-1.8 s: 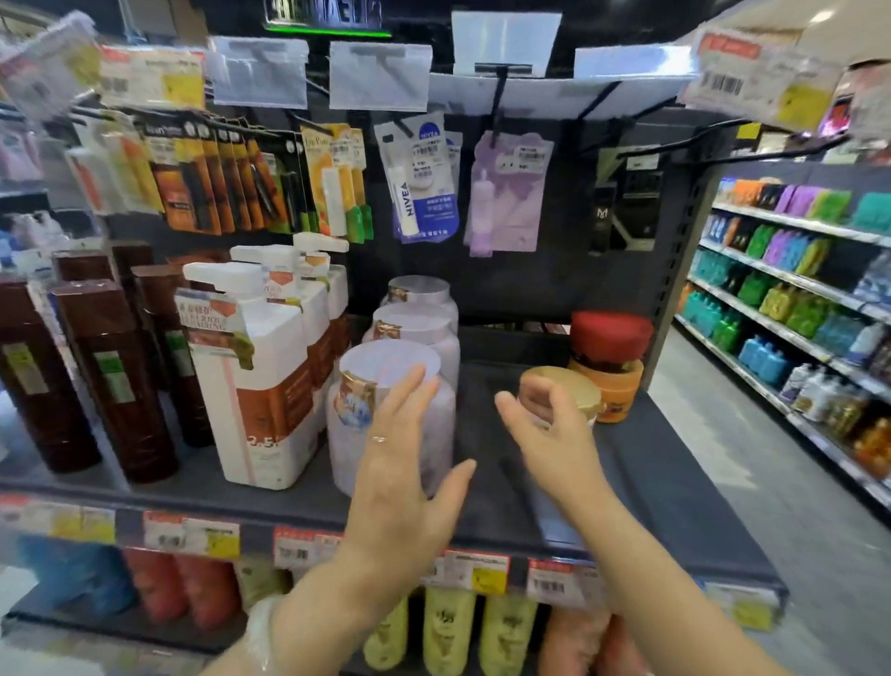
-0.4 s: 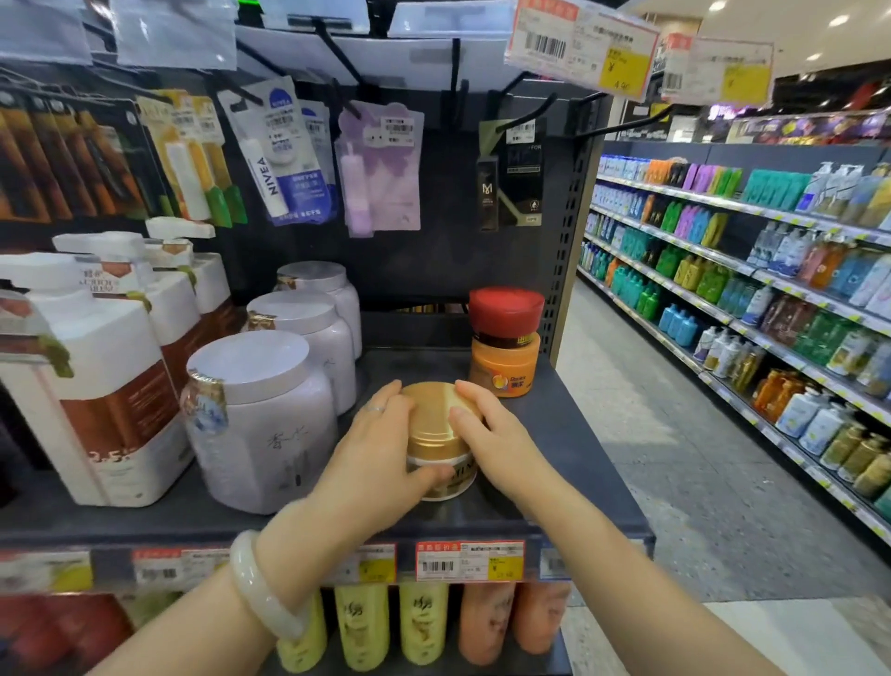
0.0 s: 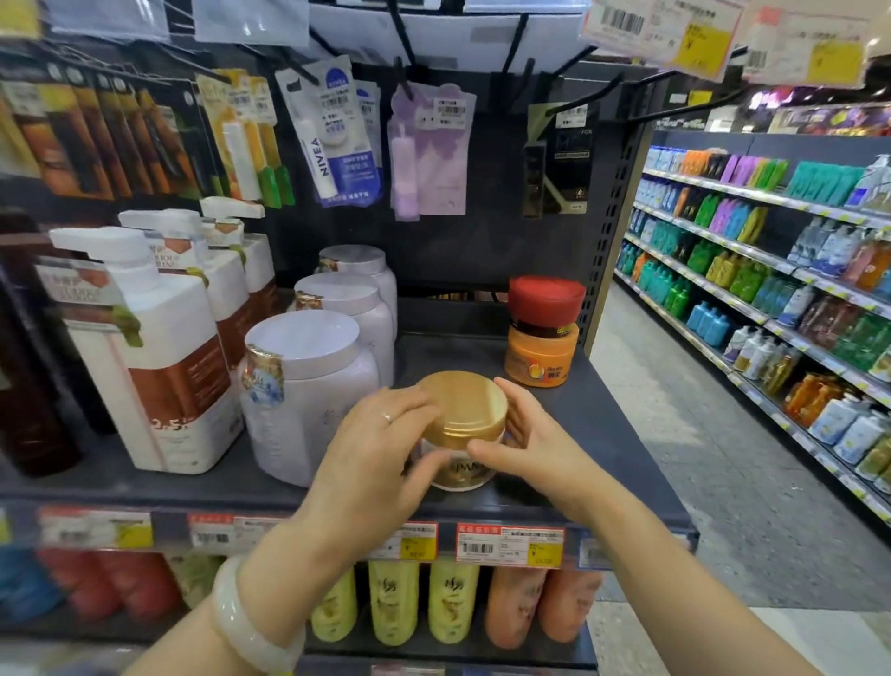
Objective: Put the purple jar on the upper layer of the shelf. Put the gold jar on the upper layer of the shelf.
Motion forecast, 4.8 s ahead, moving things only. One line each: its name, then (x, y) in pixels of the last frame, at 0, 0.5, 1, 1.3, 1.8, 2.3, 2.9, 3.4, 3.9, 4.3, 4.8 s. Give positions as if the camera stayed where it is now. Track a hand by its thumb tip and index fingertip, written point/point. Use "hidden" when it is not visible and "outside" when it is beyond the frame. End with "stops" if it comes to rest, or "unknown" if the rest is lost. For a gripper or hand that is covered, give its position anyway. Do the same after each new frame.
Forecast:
gold Pantene jar: (461, 429) (429, 431) (416, 434) (415, 433) (441, 431) stops
red VS jar: (544, 305) (544, 305) (544, 305) (544, 305) (544, 305) (544, 301) (610, 382) (610, 455) (621, 450) stops
left hand: (446, 451)/(439, 398) (367, 419)/(243, 338) (358, 427)/(240, 332) (355, 424)/(230, 328) (423, 368)/(343, 294) (560, 347)/(496, 291) (561, 403)/(567, 336) (569, 464)/(550, 398) (570, 456)/(560, 376) (588, 473)/(580, 394) (530, 380)/(531, 333)
right hand: (457, 447)/(485, 377) (416, 457)/(462, 365) (408, 457)/(453, 370) (406, 457)/(453, 369) (533, 360)/(558, 326) (520, 306)/(573, 251) (596, 396)/(640, 304) (691, 381)/(663, 377) (662, 455)/(650, 421) (655, 445)/(645, 436) (564, 354)/(577, 319)

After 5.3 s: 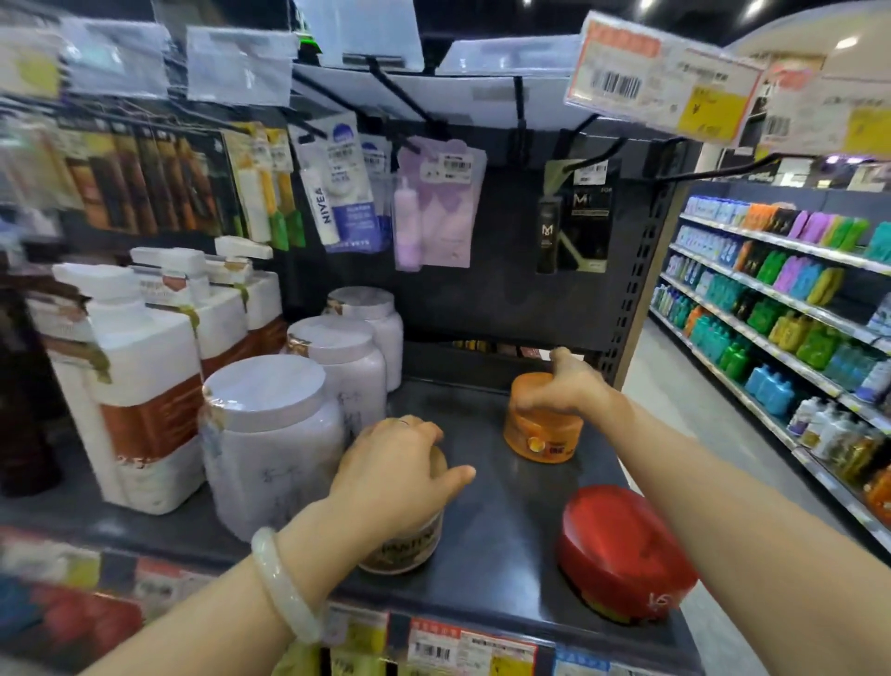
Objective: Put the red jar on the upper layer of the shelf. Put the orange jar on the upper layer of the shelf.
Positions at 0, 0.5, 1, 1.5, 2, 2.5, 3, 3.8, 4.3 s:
red VS jar: (625, 553) (625, 553) (625, 553) (620, 557) (610, 595) (610, 595) (614, 559) (622, 555) (622, 555)
orange jar: (543, 418) (509, 499) (503, 521) stops
left hand: (476, 460)/(444, 422) (476, 527)/(455, 429) (499, 561)/(501, 436) (521, 559)/(513, 448) (438, 552)/(452, 433) (440, 559)/(455, 431) (515, 566)/(518, 444) outside outside
right hand: (508, 402)/(545, 362) (475, 494)/(500, 379) (571, 562)/(579, 434) (595, 591)/(607, 460) (463, 520)/(499, 415) (494, 507)/(532, 404) (594, 599)/(629, 482) outside/(696, 666) outside

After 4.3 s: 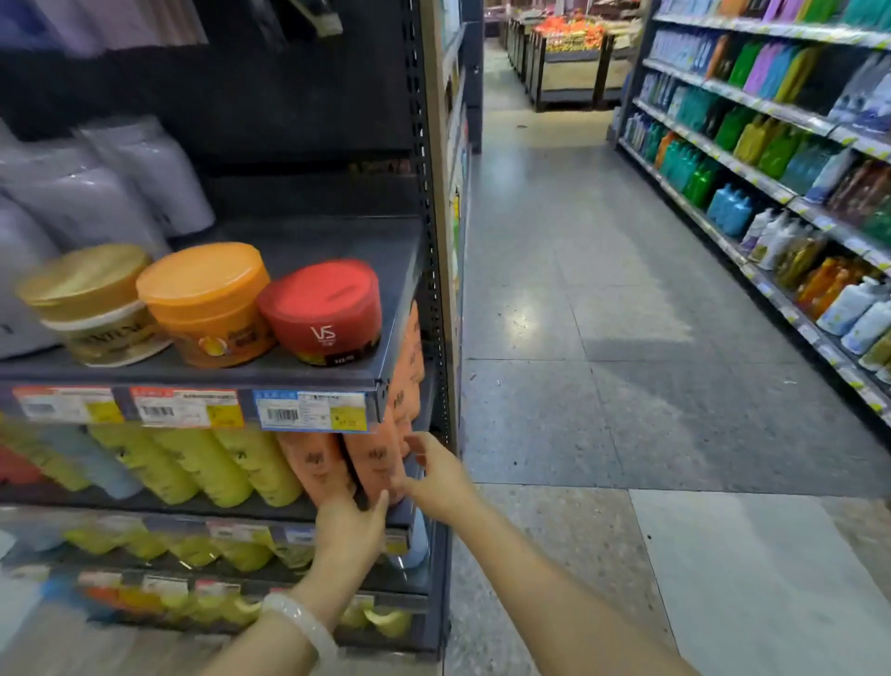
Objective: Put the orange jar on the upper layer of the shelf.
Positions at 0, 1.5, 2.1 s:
left hand: (383, 489)/(366, 463) (329, 466)/(298, 449) (344, 467)/(308, 462)
right hand: (391, 478)/(400, 441) (379, 478)/(381, 444) (368, 485)/(378, 441)

